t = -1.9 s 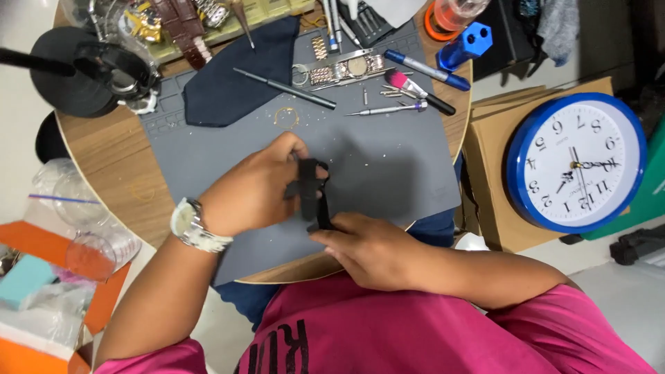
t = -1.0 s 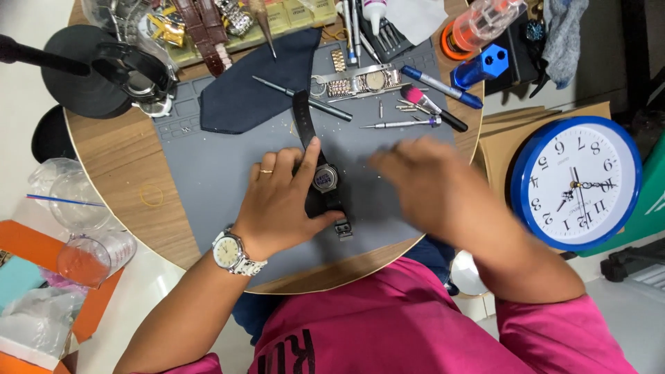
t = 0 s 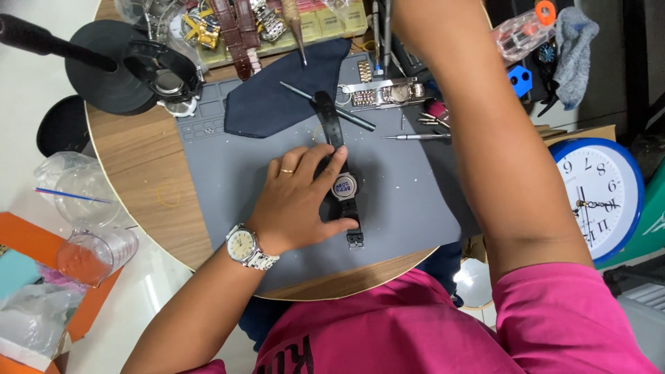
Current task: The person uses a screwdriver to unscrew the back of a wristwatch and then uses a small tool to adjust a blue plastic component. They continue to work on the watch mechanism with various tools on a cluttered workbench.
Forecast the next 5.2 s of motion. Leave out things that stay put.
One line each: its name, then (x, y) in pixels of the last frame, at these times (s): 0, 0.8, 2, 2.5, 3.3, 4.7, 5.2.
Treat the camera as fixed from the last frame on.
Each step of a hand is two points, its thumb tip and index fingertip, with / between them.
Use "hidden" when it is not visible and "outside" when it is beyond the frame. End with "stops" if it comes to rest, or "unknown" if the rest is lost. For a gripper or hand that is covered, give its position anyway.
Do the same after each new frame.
silver precision screwdriver with purple band: (408, 65) (463, 116) (380, 165) (379, 166) (373, 166) (366, 170) (364, 168)
left hand: (353, 228)/(343, 151) (361, 224)/(348, 154) stops

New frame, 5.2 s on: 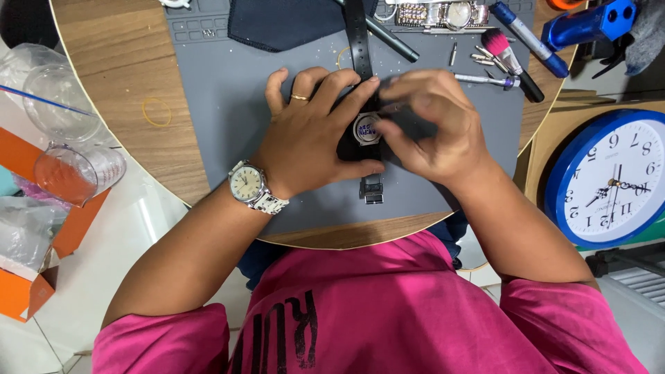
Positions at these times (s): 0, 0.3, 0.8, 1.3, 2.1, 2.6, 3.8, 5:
silver precision screwdriver with purple band: (398, 106) (403, 102) (402, 104) (407, 103) (408, 104) (403, 106) (407, 103) (411, 99)
left hand: (382, 170)/(373, 82) (381, 171)/(373, 82) (385, 171)/(364, 112) (384, 169)/(364, 133) (390, 168)/(358, 137) (390, 169)/(361, 135) stops
right hand: (386, 119)/(416, 104) (390, 113)/(423, 91) (387, 115)/(423, 95) (389, 115)/(425, 94) (391, 113)/(427, 99) (392, 113)/(423, 102) (391, 110)/(434, 91) (397, 111)/(442, 84)

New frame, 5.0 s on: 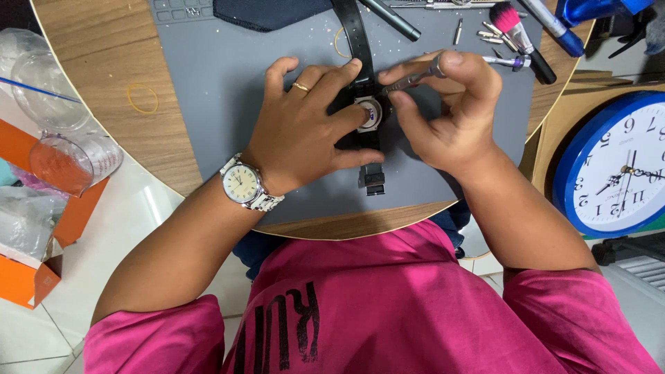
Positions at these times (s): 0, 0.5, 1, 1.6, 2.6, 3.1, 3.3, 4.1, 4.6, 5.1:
silver precision screwdriver with purple band: (412, 79) (412, 79) (411, 81) (413, 79) (448, 40) (510, 76) (443, 115) (420, 126) (413, 134) (399, 135)
right hand: (397, 93)/(446, 62) (393, 98)/(448, 62) (391, 93)/(443, 64) (390, 92)/(446, 64) (435, 57)/(503, 8) (480, 85)/(597, 47) (417, 125)/(490, 95) (402, 135)/(459, 114) (396, 142)/(445, 129) (387, 139)/(413, 134)

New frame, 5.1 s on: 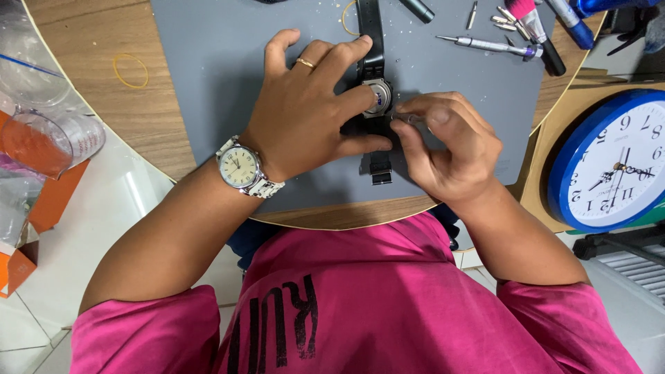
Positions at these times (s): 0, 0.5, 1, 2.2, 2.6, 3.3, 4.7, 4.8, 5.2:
right hand: (399, 124)/(432, 117) (402, 126)/(437, 122) (405, 122)/(444, 116) (395, 124)/(448, 105) (396, 124)/(442, 113) (396, 125)/(447, 119) (396, 132)/(453, 113) (407, 120)/(453, 113) (407, 123)/(443, 114)

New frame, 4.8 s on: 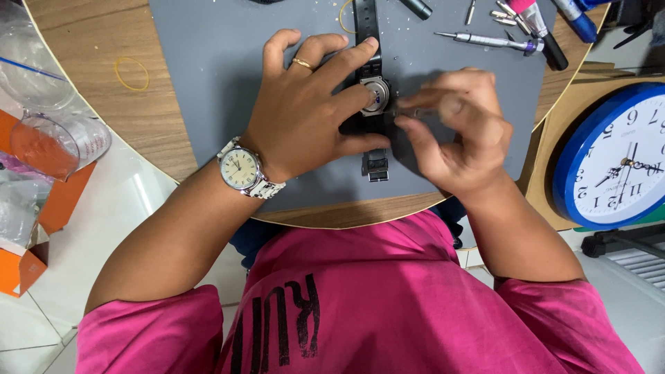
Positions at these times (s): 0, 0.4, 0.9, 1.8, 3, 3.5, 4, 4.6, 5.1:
silver precision screwdriver with purple band: (419, 112) (417, 116) (425, 114) (425, 120) (423, 127) (422, 124) (425, 118) (424, 124) (423, 126)
right hand: (404, 118)/(447, 109) (403, 120)/(438, 111) (407, 120)/(447, 110) (412, 126)/(446, 101) (408, 131)/(439, 112) (399, 127)/(445, 103) (409, 121)/(442, 103) (409, 126)/(437, 115) (406, 129)/(441, 109)

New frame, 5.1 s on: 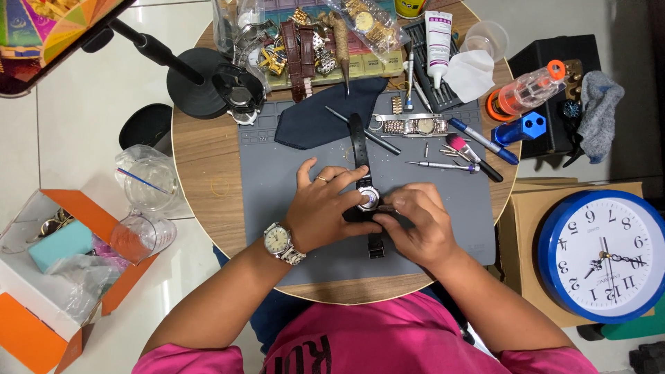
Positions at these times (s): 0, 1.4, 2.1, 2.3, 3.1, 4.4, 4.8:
silver precision screwdriver with purple band: (387, 209) (388, 209) (387, 208) (389, 206) (417, 182) (415, 190) (435, 173)
right hand: (380, 212)/(391, 197) (383, 211)/(392, 199) (380, 212)/(394, 194) (380, 212)/(394, 194) (418, 186)/(449, 159) (410, 195)/(442, 173) (428, 177)/(460, 155)

